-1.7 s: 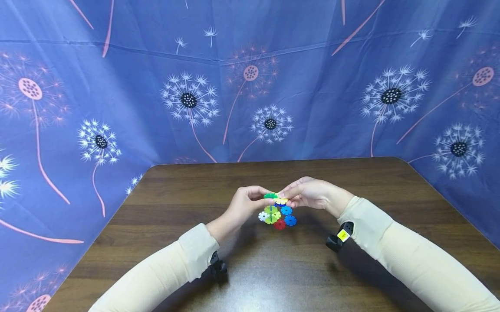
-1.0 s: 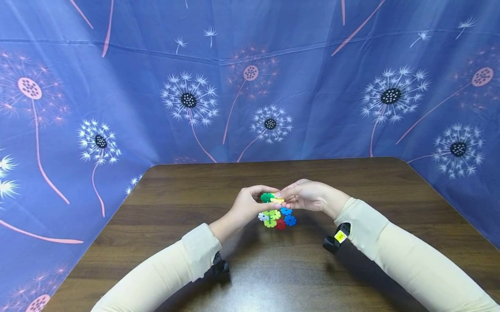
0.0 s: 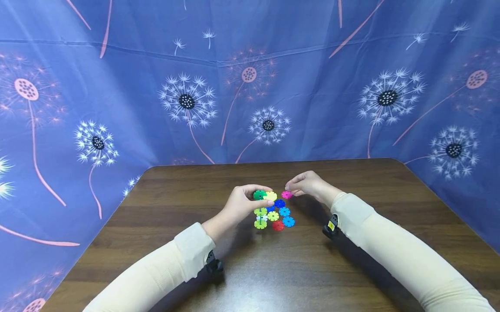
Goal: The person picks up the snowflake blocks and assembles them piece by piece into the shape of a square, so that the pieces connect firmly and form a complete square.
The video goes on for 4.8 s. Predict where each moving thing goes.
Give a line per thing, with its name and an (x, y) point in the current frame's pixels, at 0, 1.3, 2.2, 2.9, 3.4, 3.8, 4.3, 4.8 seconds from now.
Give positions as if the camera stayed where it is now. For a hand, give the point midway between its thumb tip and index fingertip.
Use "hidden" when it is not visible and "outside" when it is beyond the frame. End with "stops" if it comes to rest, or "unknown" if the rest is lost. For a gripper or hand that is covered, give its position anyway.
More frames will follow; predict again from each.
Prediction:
pink snowflake block: (287, 194) (287, 197) (286, 182) (282, 191) (281, 192) (279, 189) (277, 191) (273, 193)
right hand: (292, 188) (294, 198) (291, 183) (288, 192) (286, 192) (284, 193) stops

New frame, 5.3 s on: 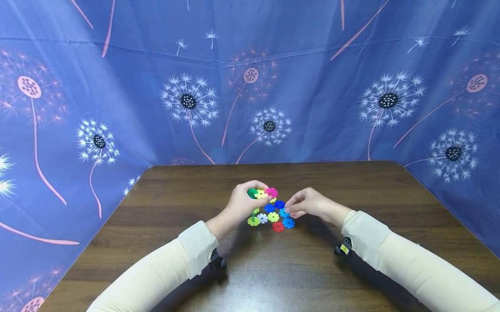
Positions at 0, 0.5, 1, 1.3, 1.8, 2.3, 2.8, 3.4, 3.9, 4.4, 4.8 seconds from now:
light blue snowflake block: (288, 223) (287, 222) (290, 222) (291, 222) (291, 219) (291, 203) (288, 196) (283, 194) stops
right hand: (291, 211) (295, 223) (297, 224) (298, 223) (297, 217) (296, 201) (292, 193) (288, 195) stops

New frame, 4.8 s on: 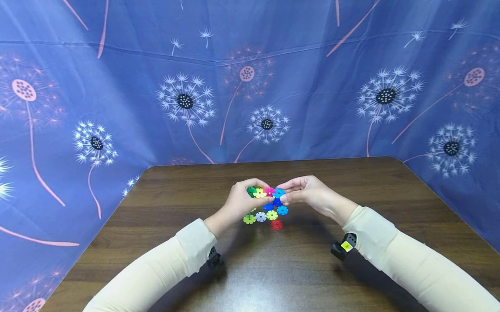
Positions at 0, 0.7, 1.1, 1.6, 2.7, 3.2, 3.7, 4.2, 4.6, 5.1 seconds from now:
dark blue snowflake block: (277, 202) (277, 202) (277, 202) (277, 202) (276, 201) (282, 199) (285, 190) stops

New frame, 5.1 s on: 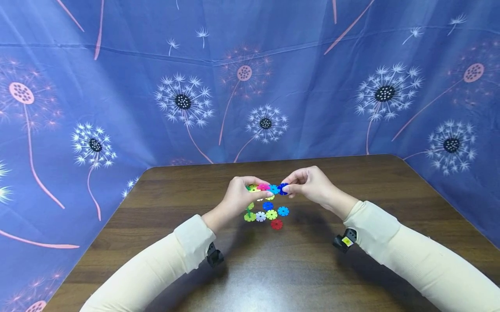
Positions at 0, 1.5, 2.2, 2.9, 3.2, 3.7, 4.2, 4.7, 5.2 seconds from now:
multicolored snowflake block assembly: (254, 199) (256, 208) (255, 210) (255, 209) (253, 210) (255, 211) (255, 211) (257, 209) (259, 208)
pink snowflake block: (264, 187) (263, 190) (254, 191) (253, 197) (252, 197) (252, 199) (250, 199) (252, 199) (254, 197)
light blue snowflake block: (274, 189) (273, 191) (262, 188) hidden hidden hidden hidden hidden hidden
dark blue snowflake block: (283, 188) (280, 190) (269, 186) (262, 183) (259, 183) stops
light blue snowflake block: (283, 211) (283, 211) (283, 211) (283, 211) (281, 211) (282, 212) (283, 211) (280, 191) (272, 187)
left hand: (276, 191) (278, 194) (275, 189) (268, 184) (265, 184) stops
right hand: (288, 189) (285, 189) (281, 186) (286, 202) (286, 210) (288, 214) (288, 212) (286, 191) (279, 184)

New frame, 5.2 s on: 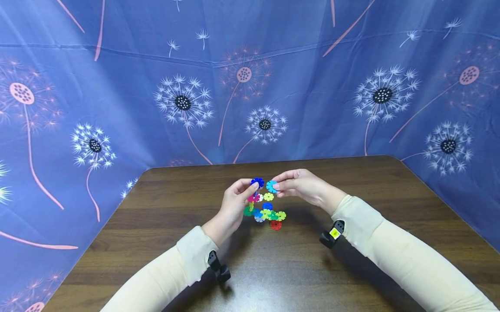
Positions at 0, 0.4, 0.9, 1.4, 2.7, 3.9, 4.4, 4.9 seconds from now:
multicolored snowflake block assembly: (259, 208) (261, 208) (263, 208) (263, 211) (265, 212) (264, 196) (265, 192) (263, 191)
pink snowflake block: (254, 198) (256, 198) (257, 199) (259, 203) (258, 207) (253, 190) (254, 186) (252, 184)
dark blue snowflake block: (257, 183) (259, 184) (260, 186) (262, 188) (255, 191) (247, 174) (247, 170) (245, 168)
light blue snowflake block: (272, 186) (270, 185) (271, 187) (271, 190) (266, 190) (258, 171) (259, 167) (256, 165)
left hand: (262, 184) (263, 185) (265, 189) (265, 192) (274, 192) (265, 173) (265, 168) (262, 166)
right hand: (278, 184) (277, 184) (277, 187) (275, 188) (276, 188) (285, 211) (281, 222) (282, 225)

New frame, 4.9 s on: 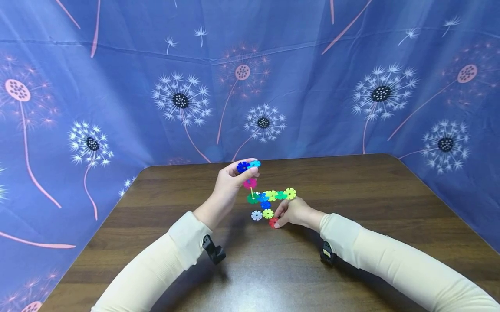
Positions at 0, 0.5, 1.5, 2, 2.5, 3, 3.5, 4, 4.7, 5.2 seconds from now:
multicolored snowflake block assembly: (262, 189) (261, 190) (264, 196) (265, 198) (266, 204) (266, 207) (262, 210) stops
pink snowflake block: (250, 183) (249, 183) (253, 189) (255, 192) (257, 200) (256, 203) (252, 206) stops
dark blue snowflake block: (243, 166) (243, 167) (248, 175) (251, 177) (252, 182) (251, 187) (247, 189) stops
light blue snowflake block: (255, 164) (254, 165) (260, 173) (262, 176) (264, 181) (262, 185) (258, 188) stops
red snowflake block: (274, 223) (278, 223) (279, 186) (275, 177) (273, 181) (270, 184) (268, 187) stops
left hand: (261, 165) (260, 165) (265, 173) (269, 176) (272, 182) (270, 188) (267, 190) stops
right hand: (280, 223) (284, 226) (287, 187) (282, 177) (280, 182) (275, 185) (276, 186) (276, 183) (272, 191) (270, 195)

